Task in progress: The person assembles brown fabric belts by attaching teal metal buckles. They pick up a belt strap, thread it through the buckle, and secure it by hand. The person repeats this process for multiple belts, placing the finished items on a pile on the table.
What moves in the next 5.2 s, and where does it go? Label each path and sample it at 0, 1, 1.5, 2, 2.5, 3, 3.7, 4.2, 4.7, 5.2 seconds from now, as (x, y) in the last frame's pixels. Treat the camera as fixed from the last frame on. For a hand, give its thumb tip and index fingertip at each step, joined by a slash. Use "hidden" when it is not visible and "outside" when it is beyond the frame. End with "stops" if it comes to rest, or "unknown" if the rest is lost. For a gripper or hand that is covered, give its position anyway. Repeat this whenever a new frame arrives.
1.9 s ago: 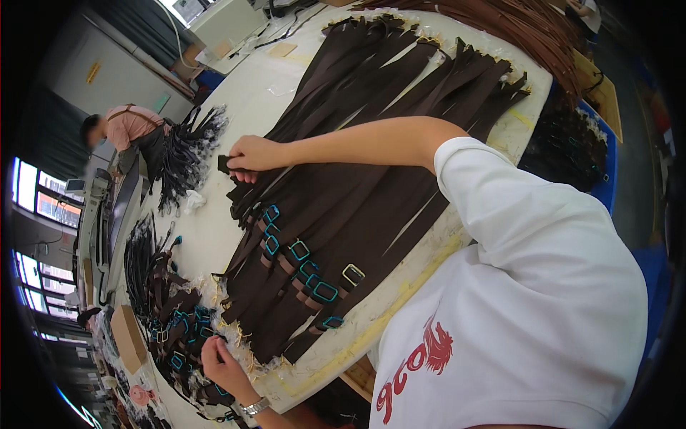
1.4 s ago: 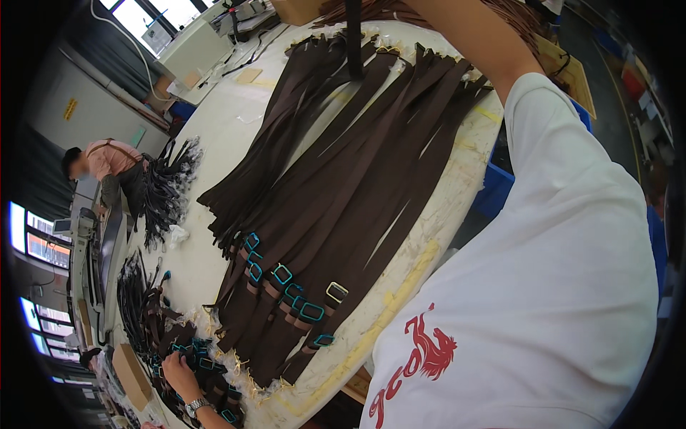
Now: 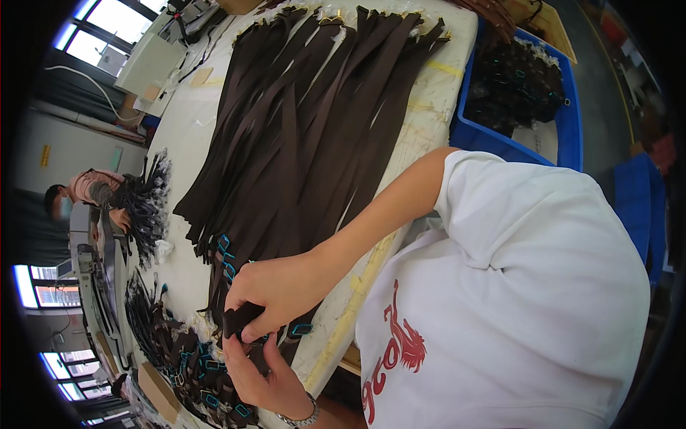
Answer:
long brown fabric strap: (290, 193) (321, 243) (346, 254) (361, 258) (362, 263) (363, 266) (352, 262) (357, 257) (336, 255) (270, 222)
teal buckle on short brown strap: (244, 341) (297, 345) (335, 348) (347, 352) (352, 351) (351, 344) (327, 346) (324, 339) (309, 352) (231, 332)
left hand: (257, 341)/(222, 334) (311, 353)/(281, 336) (351, 356)/(320, 339) (360, 362)/(332, 342) (362, 361)/(334, 342) (363, 357)/(337, 337) (337, 355)/(315, 348) (367, 339)/(354, 352) (303, 358)/(299, 362) (210, 393)/(212, 378)
right hand: (244, 336)/(262, 323) (302, 344)/(325, 346) (344, 343)/(361, 347) (355, 343)/(375, 343) (360, 345)/(380, 341) (357, 344)/(373, 340) (341, 347)/(319, 342) (337, 341)/(323, 335) (338, 350)/(315, 340) (259, 331)/(253, 313)

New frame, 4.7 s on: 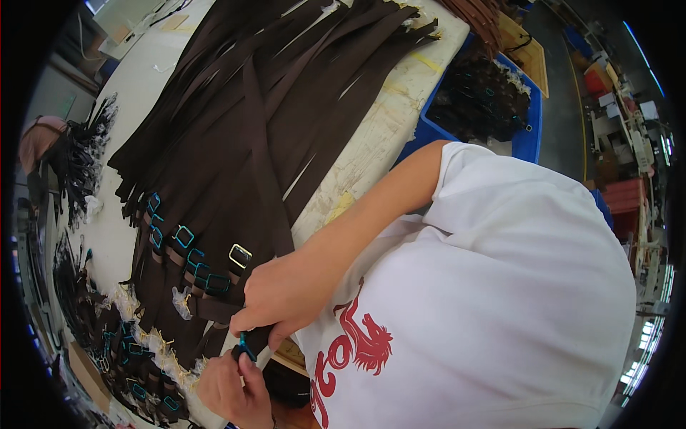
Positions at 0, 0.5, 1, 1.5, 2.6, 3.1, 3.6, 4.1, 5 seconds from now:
long brown fabric strap: (279, 231) (209, 179) (271, 187) (289, 211) (314, 219) (309, 228) (313, 226) (312, 224) (276, 142)
teal buckle on short brown strap: (244, 345) (153, 317) (255, 323) (271, 334) (283, 339) (286, 353) (290, 347) (292, 346) (267, 370)
left hand: (238, 353)/(233, 358) (136, 397)/(136, 377) (245, 341)/(244, 339) (258, 343)/(265, 349) (280, 344)/(289, 350) (289, 354)/(296, 361) (286, 348)/(288, 338) (277, 347)/(269, 333) (208, 366)/(225, 359)
right hand: (278, 344)/(249, 331) (187, 318)/(179, 293) (280, 318)/(253, 306) (277, 328)/(279, 329) (302, 345)/(279, 332) (315, 363)/(281, 346) (321, 359)/(287, 337) (315, 356)/(286, 335) (267, 295)/(245, 294)

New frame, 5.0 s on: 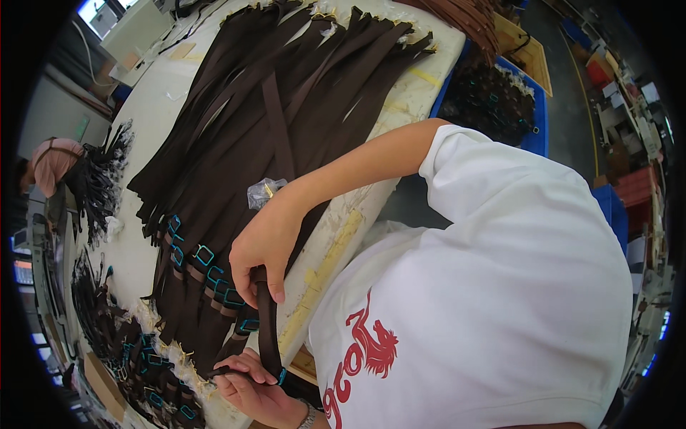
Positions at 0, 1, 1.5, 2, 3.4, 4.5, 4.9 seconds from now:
long brown fabric strap: (286, 166) (286, 175) (261, 201) (262, 206) (284, 224) (289, 226) (271, 244)
teal buckle on short brown strap: (281, 376) (285, 338) (316, 341) (288, 357) (277, 352) (288, 336) (323, 323)
left hand: (225, 372)/(241, 366) (233, 330)/(244, 323) (276, 322)/(285, 319) (242, 341)/(251, 331) (251, 320)/(255, 315) (241, 346)/(225, 338) (269, 353)/(266, 363)
right hand: (282, 307)/(262, 307) (235, 288)/(235, 278) (223, 295)/(229, 315) (238, 330)/(235, 333) (223, 315)/(234, 340) (236, 321)/(261, 336) (296, 372)/(312, 342)

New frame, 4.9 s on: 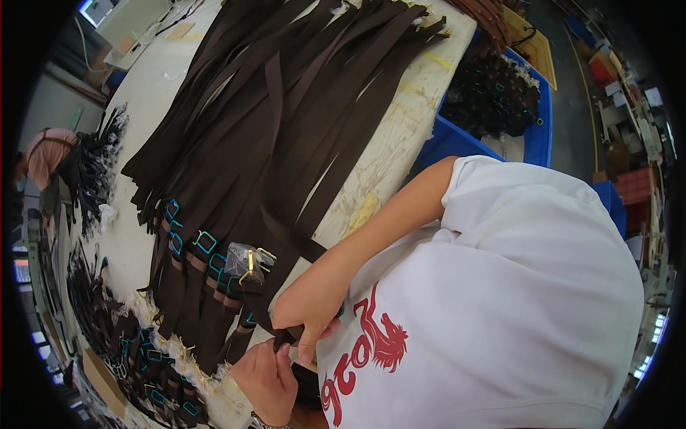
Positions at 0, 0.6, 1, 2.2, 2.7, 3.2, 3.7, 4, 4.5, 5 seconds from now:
long brown fabric strap: (281, 227) (253, 232) (247, 221) (255, 233) (288, 223) (320, 233) (330, 232) (343, 231) (319, 223) (305, 219)
teal buckle on short brown strap: (337, 312) (258, 325) (267, 315) (294, 337) (302, 341) (327, 372) (321, 350) (329, 360) (333, 351) (309, 331)
left hand: (279, 345)/(274, 355) (224, 364)/(245, 350) (227, 375)/(229, 362) (282, 354)/(276, 339) (268, 372)/(275, 359) (317, 391)/(301, 355) (344, 350)/(304, 331) (353, 354)/(311, 344) (332, 366)/(311, 358) (279, 374)/(286, 372)
right hand: (309, 366)/(324, 333) (281, 325)/(275, 311) (279, 344)/(273, 326) (313, 337)/(311, 320) (287, 363)/(279, 343) (327, 388)/(347, 362) (327, 352)/(346, 344) (330, 355)/(356, 348) (344, 339)/(359, 318) (306, 360)/(333, 349)

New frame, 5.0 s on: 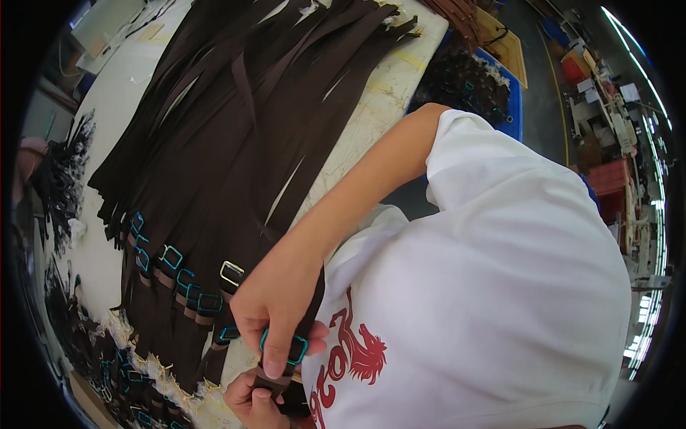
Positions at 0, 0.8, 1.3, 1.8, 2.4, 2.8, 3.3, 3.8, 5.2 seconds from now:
long brown fabric strap: (268, 231) (218, 73) (231, 52) (174, 142) (174, 142) hidden hidden hidden hidden
teal buckle on short brown strap: (283, 346) (143, 287) (154, 256) (169, 257) stops
long brown fabric strap: hidden hidden hidden (155, 104) (139, 147) (138, 78) (245, 135) (287, 184) (293, 193)
teal buckle on short brown strap: hidden hidden hidden hidden hidden hidden hidden (109, 364) (189, 330)
left hand: (258, 392)/(266, 388) (133, 365)/(145, 380) (147, 341)/(156, 359) (161, 332)/(165, 345) (157, 334)/(154, 328) (168, 350)/(168, 336) (149, 347)/(158, 345) (125, 369)/(116, 363) (200, 334)/(187, 321)
right hand: (282, 380)/(309, 365) outside outside (143, 183)/(142, 169) (130, 252)/(144, 248) (73, 200)/(94, 197) (216, 393)/(227, 386) (236, 362)/(262, 365) (202, 326)/(210, 317)

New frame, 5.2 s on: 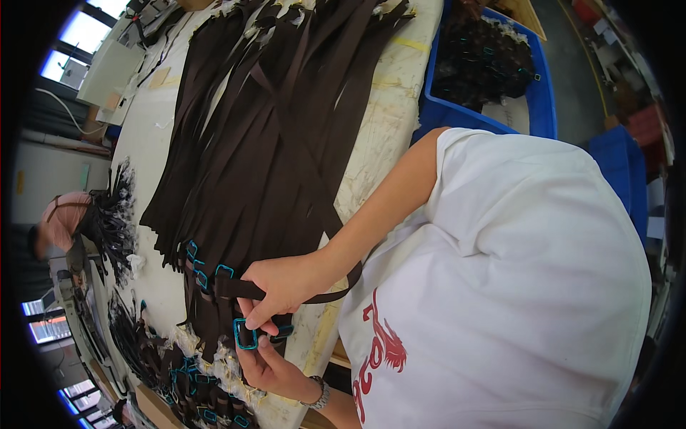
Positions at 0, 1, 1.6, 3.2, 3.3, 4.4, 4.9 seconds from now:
long brown fabric strap: (322, 204) (323, 195) (326, 205) (358, 186) (359, 185) (355, 190) (363, 187)
teal buckle on short brown strap: (245, 334) (248, 283) (261, 317) (304, 319) (304, 319) (276, 321) (283, 312)
left hand: (256, 336)/(245, 326) (222, 370)/(222, 368) (277, 319)/(245, 306) (318, 332)/(286, 314) (319, 331)/(286, 314) (262, 335)/(257, 315) (295, 322)/(261, 307)
right hand: (254, 329)/(261, 321) (250, 288)/(260, 275) (272, 328)/(276, 310) (307, 313)/(323, 318) (307, 313)/(323, 318) (283, 318)/(294, 317) (287, 314)/(296, 305)

